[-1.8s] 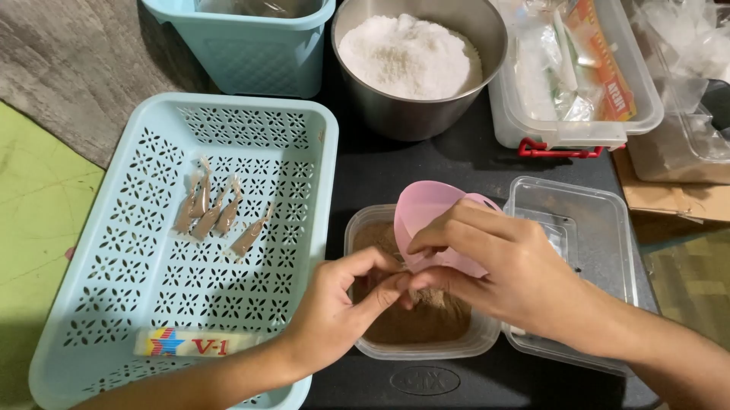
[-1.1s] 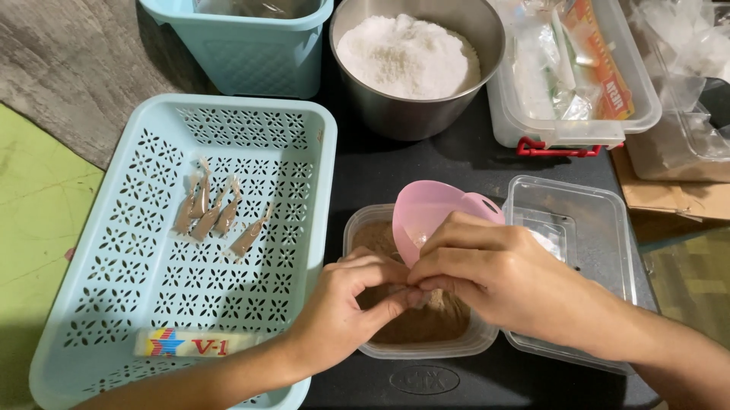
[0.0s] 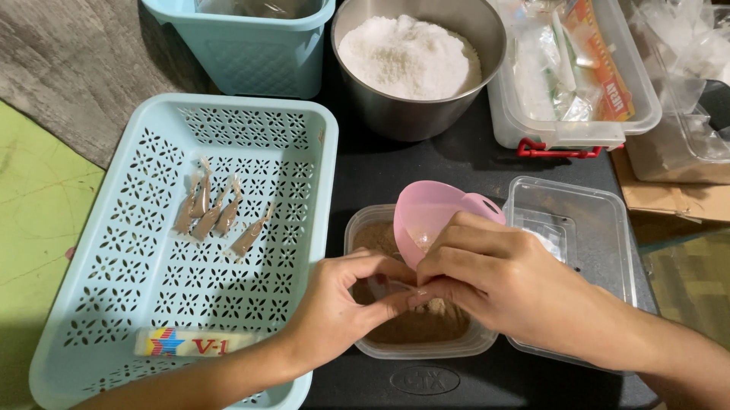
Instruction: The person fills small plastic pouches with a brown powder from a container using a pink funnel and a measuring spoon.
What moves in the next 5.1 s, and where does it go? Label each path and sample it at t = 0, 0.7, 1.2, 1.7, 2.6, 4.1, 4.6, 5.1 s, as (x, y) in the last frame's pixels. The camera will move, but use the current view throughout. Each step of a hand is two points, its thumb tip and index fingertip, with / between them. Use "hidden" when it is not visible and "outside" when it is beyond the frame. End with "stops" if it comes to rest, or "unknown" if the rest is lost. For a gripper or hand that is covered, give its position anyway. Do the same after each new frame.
pink plastic funnel: (439, 222) (442, 222) (442, 228) (447, 234) (471, 186) (495, 175) stops
small clear plastic pouch: (401, 287) (408, 289) (415, 283) (412, 276) (409, 271) (402, 274) stops
left hand: (425, 302)/(422, 288) (424, 305)/(421, 291) (418, 297)/(415, 290) (414, 285)/(410, 280) (411, 284)/(406, 281) (411, 284)/(395, 284) stops
right hand: (416, 286)/(425, 281) (425, 283)/(419, 282) (447, 258)/(435, 252) (458, 311)/(455, 266) (495, 222)/(494, 210) (579, 200)/(562, 184) (573, 203)/(557, 183) (571, 205)/(558, 175)

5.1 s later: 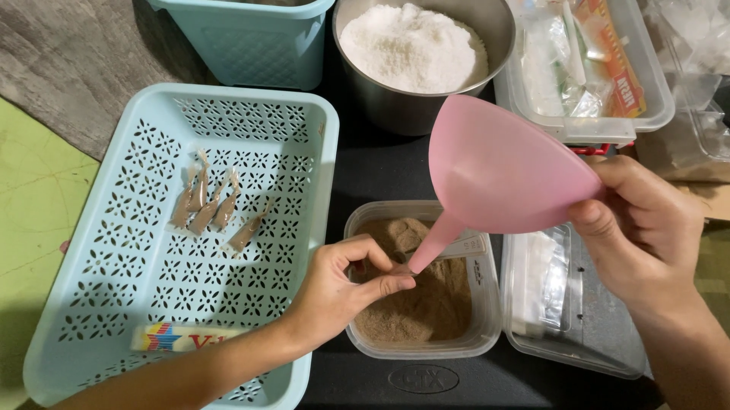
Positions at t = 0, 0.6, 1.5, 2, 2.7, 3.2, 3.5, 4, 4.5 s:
pink plastic funnel: (500, 173) (502, 177) (482, 204) (500, 195) (338, 229) (333, 268) (330, 266) stops
small measuring spoon: (459, 247) (459, 247) (459, 247) (459, 247) (429, 252) (415, 254) (418, 257) (417, 235) (448, 220)
small clear plastic pouch: (404, 272) (396, 267) (390, 272) (386, 273) hidden hidden hidden hidden hidden
left hand: (415, 283)/(398, 283) (414, 278)/(405, 272) (417, 277)/(415, 264) (417, 284)/(417, 257) (281, 256)/(276, 247) (272, 270)/(280, 258) (268, 269)/(272, 266) (267, 275)/(271, 270) (266, 275)/(258, 278)
right hand: (581, 205)/(568, 173) (578, 221)/(576, 195) (523, 257)/(533, 232) (555, 238)/(562, 205) (356, 324)/(347, 302) (432, 240)/(428, 235) (437, 259)/(439, 250) (429, 243)/(431, 245) (484, 225)/(457, 210)

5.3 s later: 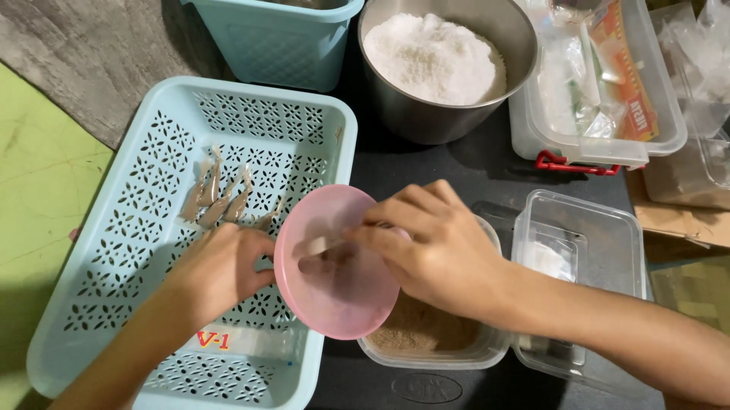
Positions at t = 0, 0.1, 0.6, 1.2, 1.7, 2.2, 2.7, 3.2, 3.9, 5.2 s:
small measuring spoon: (333, 243) (326, 250) (472, 228) (426, 265) (483, 230) (367, 236) (358, 240) (442, 256) (470, 236) (372, 241)
left hand: (273, 273)/(278, 274) (276, 274)/(280, 272) (272, 268)/(278, 277) (280, 275)/(280, 269) (275, 273)/(278, 273) (276, 276)/(288, 268) (280, 275)/(279, 274) (275, 273)/(283, 266) (278, 273)/(275, 273) (275, 273)/(259, 287)
right hand: (381, 231)/(351, 230) (368, 232)/(337, 239) (507, 235)/(485, 222) (438, 261)/(435, 261) (501, 238)/(484, 227) (397, 238)/(379, 222) (403, 223)/(386, 231) (484, 250)/(456, 240) (486, 242)/(475, 233) (399, 243)/(396, 247)

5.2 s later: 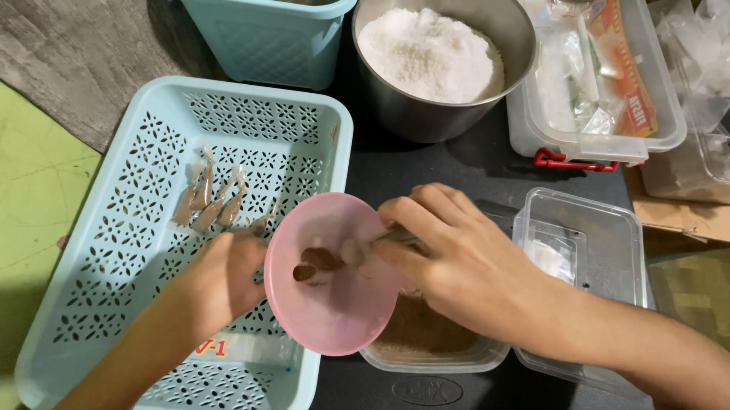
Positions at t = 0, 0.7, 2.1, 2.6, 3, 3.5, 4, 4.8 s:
pink plastic funnel: (331, 274) (336, 261) (333, 267) (328, 275) (328, 272) stops
small measuring spoon: (367, 245) (344, 228) (367, 261) (338, 274) (340, 272) (326, 253) (338, 246) (480, 215)
left hand: (269, 278)/(253, 292) (270, 281)/(276, 280) (272, 274)/(262, 277) (267, 274)/(254, 289) (262, 273)/(267, 291) (269, 273)/(262, 288) (273, 279)/(290, 279) (275, 271)/(267, 290)
right hand: (395, 246)/(392, 251) (376, 229)/(369, 224) (432, 255)/(387, 254) (398, 263)/(353, 267) (397, 263)/(344, 268) (368, 248)/(345, 240) (398, 244)/(363, 240) (515, 227)/(501, 211)

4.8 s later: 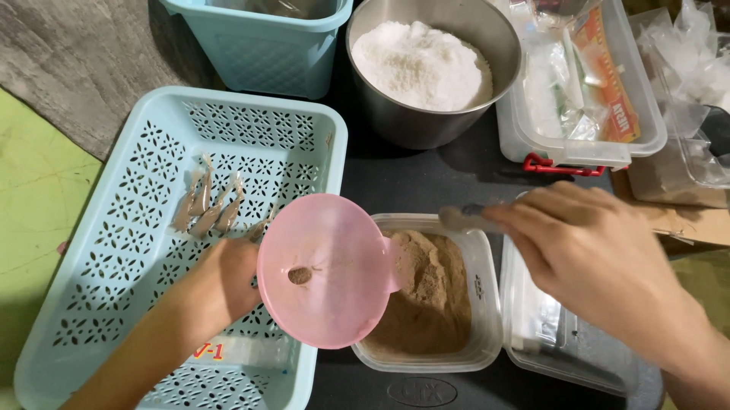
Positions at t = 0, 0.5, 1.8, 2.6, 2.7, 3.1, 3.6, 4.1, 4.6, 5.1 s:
pink plastic funnel: (326, 271) (326, 270) (376, 129) (392, 157) (400, 161) (401, 173) (403, 168) (400, 167) (396, 159) (405, 177)
small measuring spoon: (470, 218) (420, 265) (450, 277) stops
small clear plastic pouch: hidden hidden (406, 269) (411, 269) (408, 271) (419, 266) (415, 276) (407, 288) (411, 277) (420, 289)
left hand: (273, 274)/(265, 294) (261, 279)/(265, 293) (416, 247)/(413, 233) (412, 255)/(409, 234) (408, 256)/(404, 240) (413, 254)/(403, 243) (415, 272)/(411, 252) (420, 265)/(416, 231) (413, 265)/(416, 245) (420, 267)/(415, 253)
right hand: (504, 229)/(490, 214) (423, 258)/(410, 245) (435, 242)/(408, 241) (418, 233)/(401, 236) (431, 222)/(376, 241) (430, 229)/(391, 233) (418, 230)/(385, 237) (424, 230)/(382, 240) (439, 219)/(387, 251) (424, 220)/(396, 232)

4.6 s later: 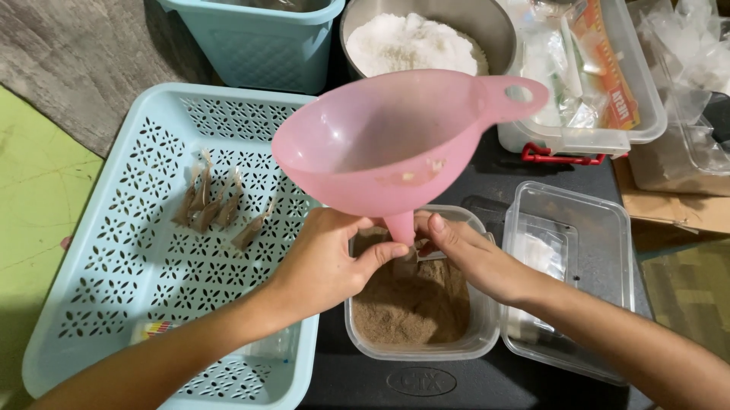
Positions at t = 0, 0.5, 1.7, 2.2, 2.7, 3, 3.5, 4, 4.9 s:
pink plastic funnel: (388, 146) (398, 164) (396, 150) (398, 149) (397, 149) (396, 150) (401, 150) (401, 151) (425, 178)
small clear plastic pouch: (405, 264) (414, 276) (411, 267) (403, 264) (398, 269) (397, 272) (398, 268) (399, 271) (368, 299)
left hand: (407, 251)/(409, 232) (414, 254)/(409, 240) (409, 248)/(413, 230) (403, 251)/(408, 237) (403, 253)/(411, 234) (403, 254)/(408, 237) (403, 255)/(411, 238) (403, 254)/(411, 237) (384, 290)/(389, 276)
right hand: (432, 205)/(383, 240) (417, 207)/(391, 221) (417, 209)/(383, 232) (433, 232)/(426, 220) (450, 251)/(434, 208) (480, 281)/(457, 210) (492, 326)/(460, 305) (481, 240)/(476, 193) (510, 229)/(514, 141)

